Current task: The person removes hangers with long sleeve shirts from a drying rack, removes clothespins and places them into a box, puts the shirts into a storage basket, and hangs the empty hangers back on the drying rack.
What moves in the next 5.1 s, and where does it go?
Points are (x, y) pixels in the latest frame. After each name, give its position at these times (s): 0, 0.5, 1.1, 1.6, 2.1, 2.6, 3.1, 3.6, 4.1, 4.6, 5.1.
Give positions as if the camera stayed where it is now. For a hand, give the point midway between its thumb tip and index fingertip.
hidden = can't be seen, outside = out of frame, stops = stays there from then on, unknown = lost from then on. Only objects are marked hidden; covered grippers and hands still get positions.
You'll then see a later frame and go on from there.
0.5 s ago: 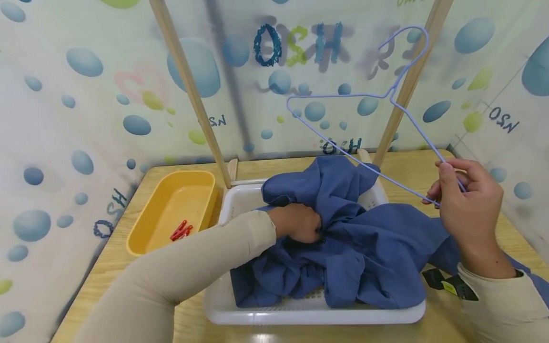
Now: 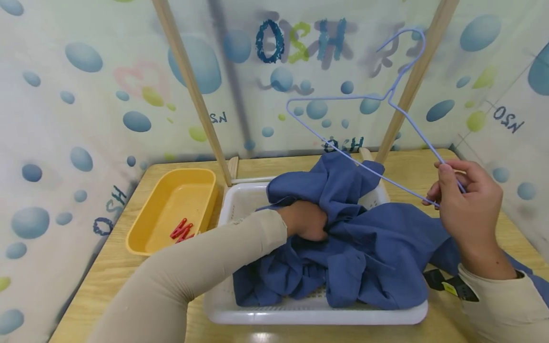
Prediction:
dark blue long sleeve shirt: (345, 238) (346, 238) (344, 238) (344, 239) (344, 238) (346, 242) (349, 244) (352, 249) (351, 248) (352, 250) (352, 279)
left hand: (314, 235) (317, 226) (330, 177) (324, 187) (326, 180) (336, 202) (332, 229) (334, 231) (336, 231) (359, 217) (412, 247)

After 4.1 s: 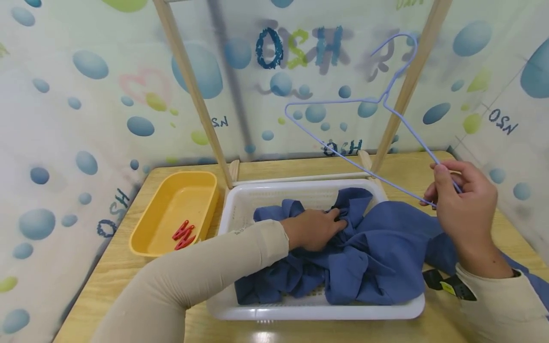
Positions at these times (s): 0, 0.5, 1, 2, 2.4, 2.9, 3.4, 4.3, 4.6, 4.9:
dark blue long sleeve shirt: (350, 248) (350, 250) (350, 278) (351, 273) (343, 270) (341, 267) (337, 271) (330, 270) (324, 263) (322, 254)
left hand: (335, 231) (356, 217) (409, 246) (392, 228) (374, 228) (369, 228) (380, 234) (371, 248) (355, 231) (342, 216)
right hand: (429, 165) (435, 165) (435, 166) (443, 159) stops

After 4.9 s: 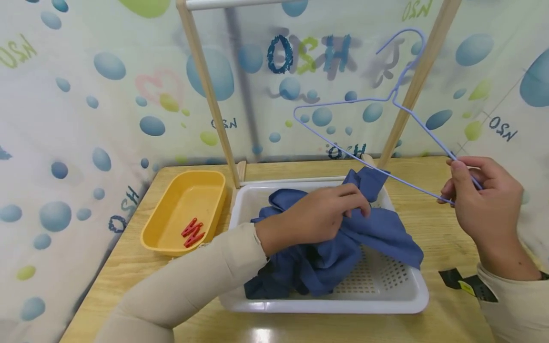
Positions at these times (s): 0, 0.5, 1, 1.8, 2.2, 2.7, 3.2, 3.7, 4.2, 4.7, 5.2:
dark blue long sleeve shirt: (330, 250) (329, 262) (337, 269) (334, 272) (329, 272) (325, 212) (324, 218) (323, 224) (324, 220) (331, 271) (328, 242)
light blue wire hanger: (385, 131) (383, 131) (381, 133) (381, 135) (379, 136) (376, 138) (373, 140) (373, 141) (371, 141) (369, 142) (367, 144)
left hand: (350, 214) (345, 243) (343, 250) (366, 242) (356, 242) (360, 256) (371, 268) (366, 279) (368, 273) (359, 252) (326, 239)
right hand: (445, 163) (442, 163) (442, 165) (441, 167) (438, 167) (433, 168) (430, 170) (429, 170) (428, 171) stops

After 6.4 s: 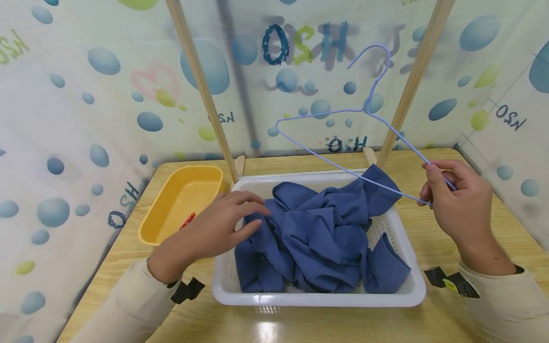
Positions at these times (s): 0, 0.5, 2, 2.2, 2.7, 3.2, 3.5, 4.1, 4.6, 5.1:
light blue wire hanger: (361, 138) (361, 139) (358, 140) (358, 140) (357, 140) (357, 141) (355, 141) (356, 143) (372, 125) (411, 60)
right hand: (420, 167) (420, 168) (418, 169) (417, 170) (416, 169) (416, 169) (415, 169) (415, 170) (433, 155) (483, 91)

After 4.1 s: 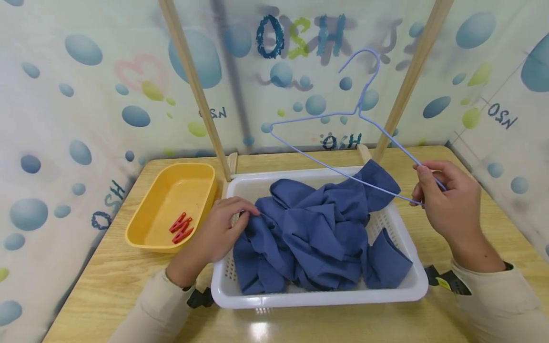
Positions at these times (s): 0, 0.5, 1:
light blue wire hanger: (353, 141) (370, 123) (413, 56)
right hand: (413, 169) (433, 153) (485, 88)

